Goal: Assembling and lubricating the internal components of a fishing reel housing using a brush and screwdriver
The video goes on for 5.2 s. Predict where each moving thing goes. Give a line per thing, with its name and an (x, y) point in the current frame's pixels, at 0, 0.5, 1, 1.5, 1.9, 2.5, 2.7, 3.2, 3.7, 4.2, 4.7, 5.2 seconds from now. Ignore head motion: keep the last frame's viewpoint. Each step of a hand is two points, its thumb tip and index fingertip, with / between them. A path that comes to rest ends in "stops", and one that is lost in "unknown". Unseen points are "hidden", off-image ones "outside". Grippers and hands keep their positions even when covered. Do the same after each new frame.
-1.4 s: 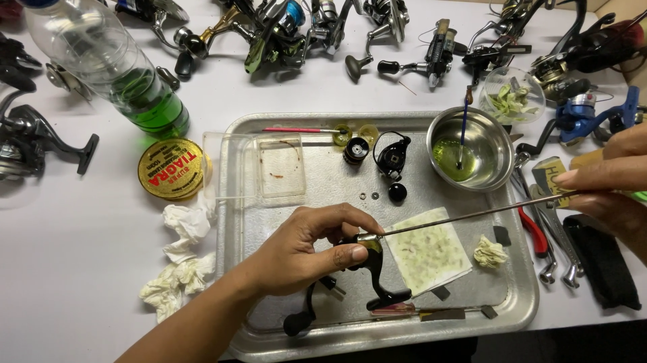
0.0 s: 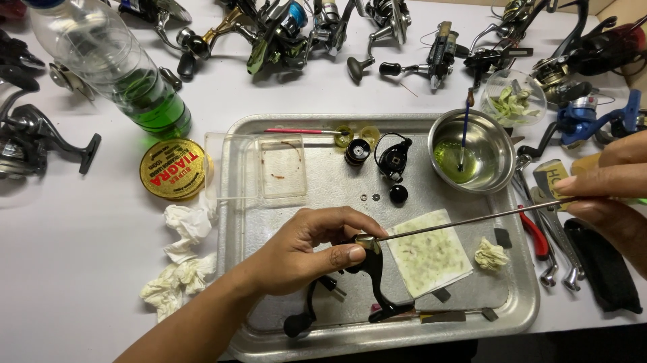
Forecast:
long metal screwdriver: (508, 212) (507, 213) (511, 222) (511, 224) (510, 226) (511, 226) (511, 225) (507, 216) (506, 215) (505, 216) (506, 222) (507, 227)
left hand: (363, 252)/(384, 238) (362, 254)/(382, 241) (362, 252)/(381, 239) (362, 250)/(382, 237) (363, 252)/(380, 237) (365, 255)/(382, 240) (365, 256)/(383, 241) (365, 256)/(384, 239) (367, 258)/(387, 239) (367, 254)/(385, 234) (369, 259)/(386, 237) (371, 264)/(385, 245)
right hand: (568, 204)/(555, 183) (577, 205)/(566, 181) (585, 214)/(570, 187) (583, 224)/(574, 190) (581, 229)/(574, 195) (583, 225)/(574, 193) (580, 226)/(569, 194) (565, 219)/(561, 186) (559, 218)/(557, 195) (545, 222)/(553, 209) (553, 229)/(543, 205) (556, 240)/(559, 204)

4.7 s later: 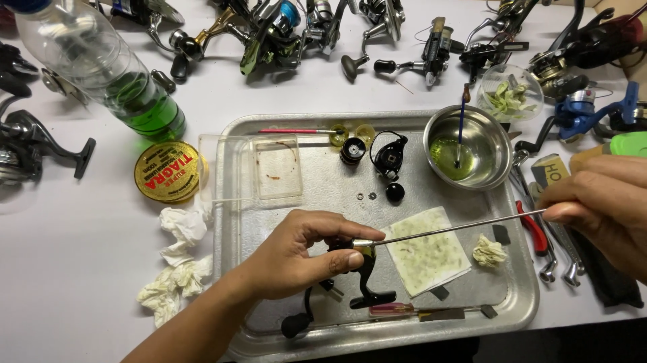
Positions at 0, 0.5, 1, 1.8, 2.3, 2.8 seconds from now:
black fishing reel housing: (364, 254) (364, 256) (361, 251) (351, 246) (317, 196) (301, 177)
long metal screwdriver: (503, 219) (505, 224) (507, 236) (508, 236) (476, 255) (448, 274)
left hand: (364, 259)/(381, 236) (365, 264)/(380, 244) (366, 261)/(378, 242) (367, 255)/(380, 235) (307, 195)/(311, 176) (282, 179)/(274, 170)
right hand: (550, 225)/(540, 200) (554, 236)/(556, 199) (564, 248)/(567, 220) (562, 250)/(562, 220) (500, 261)/(487, 250) (459, 285)/(455, 269)

